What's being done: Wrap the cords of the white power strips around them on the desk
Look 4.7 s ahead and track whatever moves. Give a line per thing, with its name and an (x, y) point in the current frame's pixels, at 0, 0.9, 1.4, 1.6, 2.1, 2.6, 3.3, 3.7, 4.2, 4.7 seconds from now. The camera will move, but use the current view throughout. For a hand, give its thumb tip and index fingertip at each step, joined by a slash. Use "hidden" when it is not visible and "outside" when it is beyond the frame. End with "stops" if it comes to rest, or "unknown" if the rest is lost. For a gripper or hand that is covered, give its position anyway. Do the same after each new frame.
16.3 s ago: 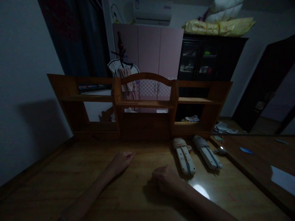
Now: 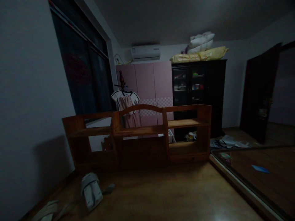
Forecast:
white power strip with cream cord: (46, 213) (46, 213) (86, 196) (101, 189) (137, 173) (148, 180) (155, 188) (152, 182) (155, 184) (157, 186)

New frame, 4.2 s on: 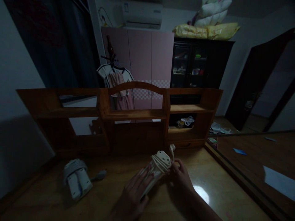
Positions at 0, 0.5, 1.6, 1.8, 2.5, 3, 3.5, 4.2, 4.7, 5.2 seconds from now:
white power strip with cream cord: (154, 173) (157, 175) (160, 180) (160, 182) (147, 168) (158, 177) (146, 167) (152, 172) (160, 177) (157, 176)
left hand: (140, 193)/(153, 176) (142, 195)/(156, 178) (142, 203)/(158, 184) (143, 204)/(160, 184) (139, 186)/(143, 169) (144, 198)/(157, 179) (138, 184)/(142, 166) (142, 191)/(149, 172) (144, 199)/(157, 180) (143, 196)/(156, 177)

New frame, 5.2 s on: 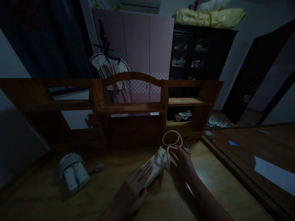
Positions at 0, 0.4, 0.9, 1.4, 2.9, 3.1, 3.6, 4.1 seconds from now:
white power strip with cream cord: (154, 168) (147, 164) (149, 163) (157, 170) (160, 174) (156, 170) (144, 163) (136, 159)
left hand: (140, 187)/(153, 169) (138, 180)/(143, 160) (139, 182)/(145, 164) (141, 191)/(151, 173) (143, 194)/(155, 181) (141, 190)/(153, 176) (140, 180)/(140, 161) (134, 163)/(138, 160)
right hand: (180, 148)/(174, 147) (175, 149)/(169, 148) (165, 159)/(157, 162) (173, 150)/(164, 151) (167, 163)/(161, 162) (171, 154)/(165, 153) (166, 159)/(161, 152) (162, 164)/(166, 146)

